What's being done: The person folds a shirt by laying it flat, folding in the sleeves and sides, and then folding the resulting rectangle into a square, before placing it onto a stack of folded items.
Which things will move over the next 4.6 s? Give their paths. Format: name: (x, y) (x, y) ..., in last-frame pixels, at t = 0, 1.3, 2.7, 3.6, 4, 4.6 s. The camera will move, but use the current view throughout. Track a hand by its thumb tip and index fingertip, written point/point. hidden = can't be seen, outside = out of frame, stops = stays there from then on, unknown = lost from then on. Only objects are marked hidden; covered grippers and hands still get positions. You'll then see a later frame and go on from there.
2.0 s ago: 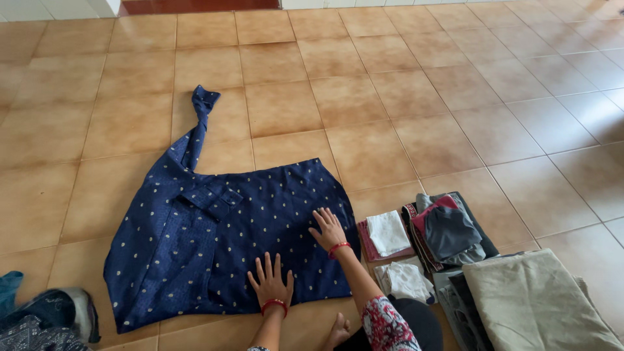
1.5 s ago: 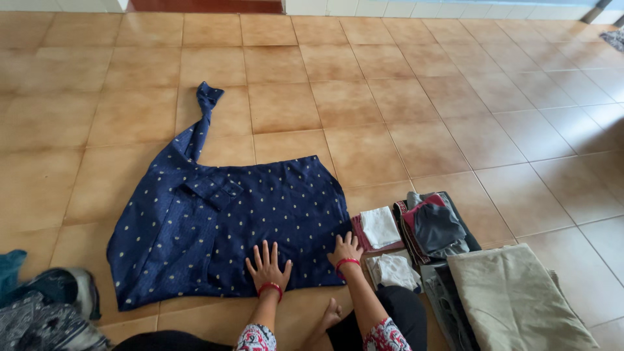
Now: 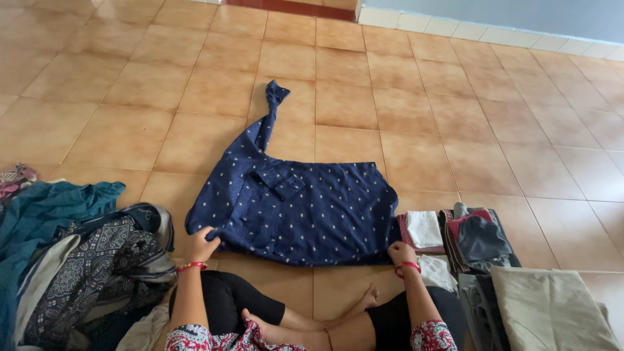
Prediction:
left hand: (220, 237)/(216, 229) (216, 227)/(207, 231) (219, 228)/(212, 228) (218, 227)/(213, 227) (214, 227)/(210, 225) (236, 234)/(240, 229)
right hand: (388, 245)/(388, 245) (393, 245)/(392, 242) (272, 209)/(274, 200) (307, 124)/(314, 108) (354, 203)/(352, 188) (381, 259)/(385, 239)

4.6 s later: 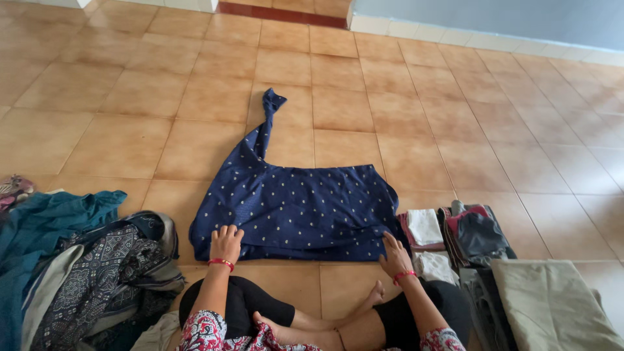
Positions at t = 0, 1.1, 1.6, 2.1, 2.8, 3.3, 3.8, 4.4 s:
left hand: (236, 237)/(241, 232) (237, 238)/(227, 229) (229, 237)/(225, 233) (209, 260)/(200, 256) (248, 251)/(249, 240) (257, 258)/(256, 245) (247, 243)/(244, 235) (224, 234)/(221, 232)
right hand: (381, 256)/(384, 236) (384, 241)/(393, 230) (390, 228)/(393, 227) (402, 235)/(405, 228) (378, 247)/(386, 241) (384, 236)/(389, 235) (380, 244)/(386, 241) (376, 234)/(382, 233)

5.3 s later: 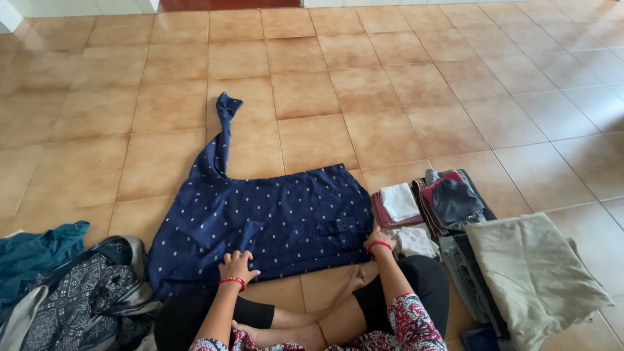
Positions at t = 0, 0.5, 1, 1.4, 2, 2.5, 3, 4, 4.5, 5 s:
navy blue dotted shirt: (261, 224) (258, 226) (261, 226) (262, 226) (259, 225) (259, 228) (259, 228) (265, 235) (266, 244) (272, 245)
left hand: (257, 273)/(250, 258) (260, 274)/(250, 263) (260, 271)/(251, 262) (261, 271)/(251, 262) (241, 242)/(234, 240) (204, 223)/(186, 220) (203, 210)/(185, 199) (179, 219)/(175, 217) (166, 240)/(160, 227) (177, 228)/(166, 229)
right hand: (368, 241)/(379, 225) (352, 226)/(351, 211) (357, 217)/(361, 207) (368, 208)/(365, 205) (341, 223)/(341, 211) (337, 209)/(345, 204) (324, 188)/(338, 173) (346, 198)/(340, 189) (341, 220)/(333, 214) (213, 203)/(211, 196)

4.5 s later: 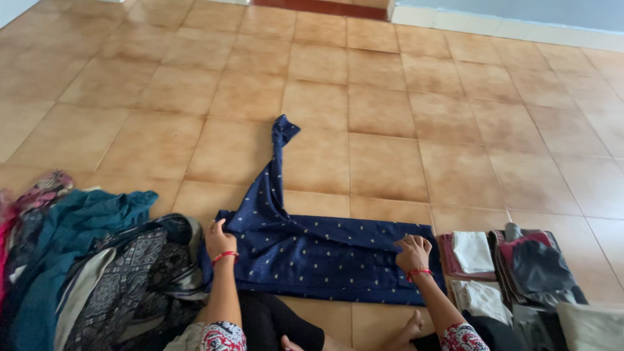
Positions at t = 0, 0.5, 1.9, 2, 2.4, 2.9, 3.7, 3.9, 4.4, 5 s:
left hand: (225, 230)/(222, 216) (235, 220)/(224, 218) (232, 222)/(225, 218) (237, 227)/(226, 222) (253, 244)/(238, 229) (261, 250)/(258, 241) (261, 242)/(239, 244) (260, 240)/(237, 243) (244, 249)/(232, 245) (241, 243)/(226, 237)
right hand: (401, 251)/(394, 243) (273, 202)/(272, 195) (324, 274)/(311, 276) (310, 307)/(300, 302) (309, 336)/(327, 306) outside/(334, 344) (343, 305)/(349, 299) outside/(337, 347) outside (350, 344)/(351, 332)

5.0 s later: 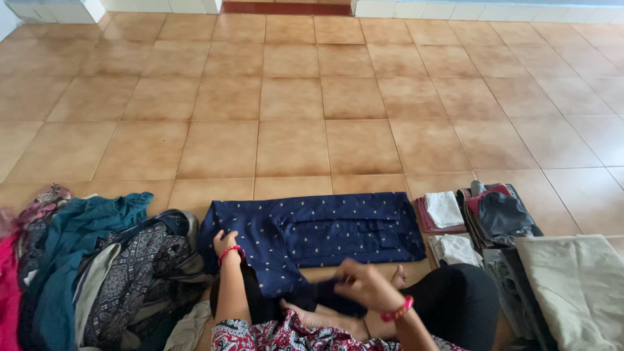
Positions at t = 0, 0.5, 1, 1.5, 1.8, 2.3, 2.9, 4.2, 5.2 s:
navy blue dotted shirt: (312, 230) (312, 230) (309, 230) (307, 230) (308, 234) (311, 231) (306, 230) (302, 230) (298, 236)
left hand: (236, 228)/(221, 225) (234, 220)/(227, 217) (243, 219)/(238, 223) (235, 214)/(232, 199) (239, 215)/(235, 205) (241, 214)/(239, 205) (286, 233)/(269, 211) (315, 249)/(308, 227) (395, 261)/(385, 229)
right hand: (338, 292)/(339, 282) (383, 218)/(390, 215) (384, 218)/(386, 216) (381, 224)/(388, 213) (383, 223)/(387, 212) (377, 221)/(377, 212) (373, 219)/(386, 205) (417, 225)/(418, 221) (402, 222)/(405, 220)

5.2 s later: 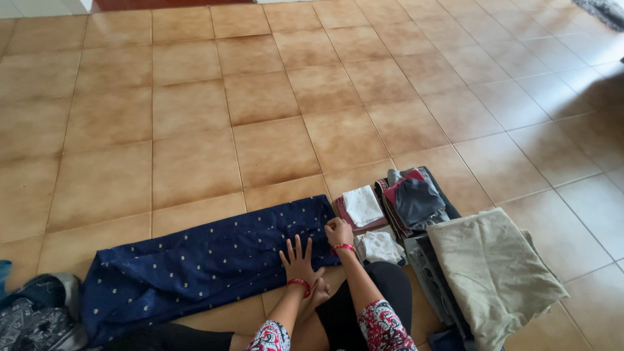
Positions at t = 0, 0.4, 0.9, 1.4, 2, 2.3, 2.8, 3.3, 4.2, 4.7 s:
navy blue dotted shirt: (213, 268) (205, 268) (226, 259) (199, 268) (202, 266) (202, 264) (200, 268) (203, 266) (203, 270) (266, 253)
left hand: (323, 268)/(308, 237) (298, 246)/(297, 231) (330, 262)/(326, 239) (244, 239)/(264, 231) (227, 225)/(250, 221) (231, 226)/(228, 217) (264, 242)/(255, 226) (262, 222)/(257, 206) (270, 243)/(248, 232) (294, 236)/(293, 230)
right hand: (325, 225)/(329, 222) (344, 221)/(344, 220) (311, 224)/(297, 224) (258, 245)/(267, 226) (259, 239)/(272, 222) (255, 243)/(267, 222) (282, 213)/(279, 198) (283, 211)/(272, 201) (283, 240)/(287, 238) (281, 244)/(281, 234)

